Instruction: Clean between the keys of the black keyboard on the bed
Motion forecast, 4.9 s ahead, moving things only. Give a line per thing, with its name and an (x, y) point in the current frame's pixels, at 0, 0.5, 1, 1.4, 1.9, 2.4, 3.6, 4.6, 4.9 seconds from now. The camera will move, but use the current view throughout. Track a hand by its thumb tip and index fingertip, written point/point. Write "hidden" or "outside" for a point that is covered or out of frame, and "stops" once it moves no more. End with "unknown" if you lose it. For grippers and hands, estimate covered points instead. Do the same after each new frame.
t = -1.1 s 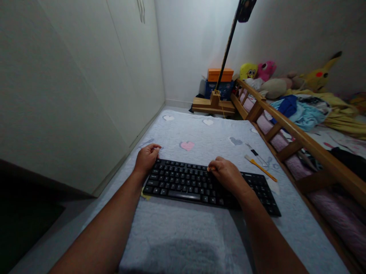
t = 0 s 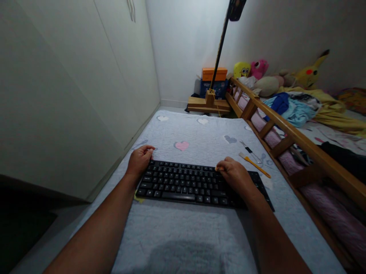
small orange cleaning pad: (218, 169) (208, 169) (220, 169) (226, 171) (234, 170) (235, 170) (239, 171) (231, 175) (231, 180)
right hand: (220, 167)/(217, 171) (209, 168)/(207, 171) (221, 169)/(218, 172) (228, 170)/(225, 173) (236, 170)/(232, 173) (237, 169)/(233, 173) (241, 172)/(238, 174) (231, 175)/(227, 178) (231, 180)/(227, 184)

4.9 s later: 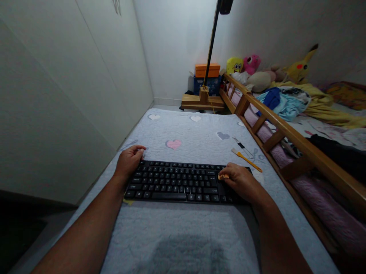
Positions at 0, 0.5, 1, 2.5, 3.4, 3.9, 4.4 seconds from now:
small orange cleaning pad: (222, 177) (227, 171) (229, 175) (235, 180) (239, 176) (240, 176) (239, 172)
right hand: (222, 177)/(218, 180) (227, 171)/(224, 173) (229, 176)/(225, 179) (235, 180)/(231, 183) (238, 176)/(234, 179) (239, 176)/(236, 178) (238, 172)/(236, 174)

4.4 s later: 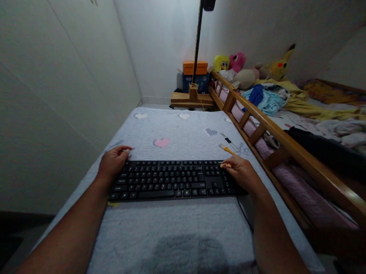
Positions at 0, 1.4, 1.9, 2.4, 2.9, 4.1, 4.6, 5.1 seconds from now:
small orange cleaning pad: (225, 165) (232, 186) (234, 190) (234, 169) (232, 173) (235, 190) (235, 191) (236, 166)
right hand: (224, 165)/(221, 167) (231, 187)/(227, 190) (234, 192)/(229, 194) (233, 169)/(229, 171) (232, 173)/(228, 175) (235, 191)/(231, 195) (234, 191)/(231, 196) (235, 167)/(231, 169)

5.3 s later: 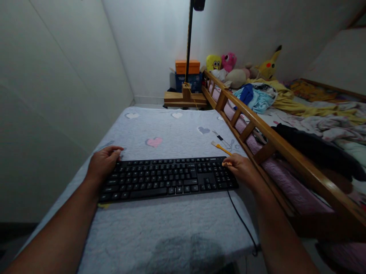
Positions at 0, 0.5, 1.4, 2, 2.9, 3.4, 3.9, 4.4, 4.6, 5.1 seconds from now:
small orange cleaning pad: (226, 164) (232, 178) (230, 160) (235, 173) (234, 184) (206, 187) (215, 187) (210, 180) (209, 182) (213, 186)
right hand: (225, 164)/(222, 165) (231, 178)/(228, 181) (228, 160)/(226, 162) (235, 174)/(231, 176) (233, 185)/(229, 188) (207, 186)/(204, 190) (215, 187)/(212, 191) (211, 181)/(207, 184) (210, 181)/(206, 185) (213, 186)/(210, 189)

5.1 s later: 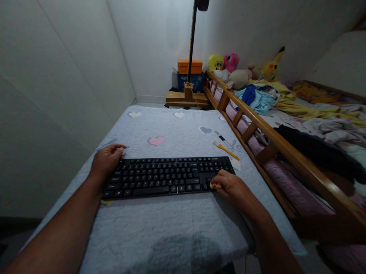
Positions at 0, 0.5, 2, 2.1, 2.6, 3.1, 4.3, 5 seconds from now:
small orange cleaning pad: (215, 186) (199, 187) (171, 191) (173, 191) (188, 190) (201, 187) (182, 183) (200, 182)
right hand: (215, 186)/(212, 189) (201, 187)/(198, 191) (171, 190)/(173, 194) (173, 190)/(175, 194) (189, 189)/(188, 193) (203, 187)/(200, 191) (183, 182)/(182, 186) (202, 180)/(201, 186)

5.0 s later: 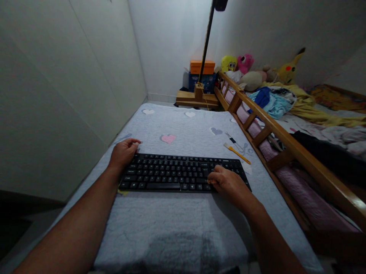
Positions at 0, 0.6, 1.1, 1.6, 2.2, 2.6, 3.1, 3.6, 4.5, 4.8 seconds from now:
small orange cleaning pad: (211, 182) (182, 175) (191, 176) (199, 177) (207, 176) (213, 175) (184, 168) (185, 168) (208, 169) (209, 169)
right hand: (213, 180)/(211, 186) (182, 174)/(182, 178) (192, 175)/(191, 179) (200, 175)/(198, 179) (208, 175)/(203, 177) (213, 174)/(210, 177) (184, 167)/(183, 169) (186, 167)/(185, 171) (208, 169)/(206, 173) (209, 168)/(206, 171)

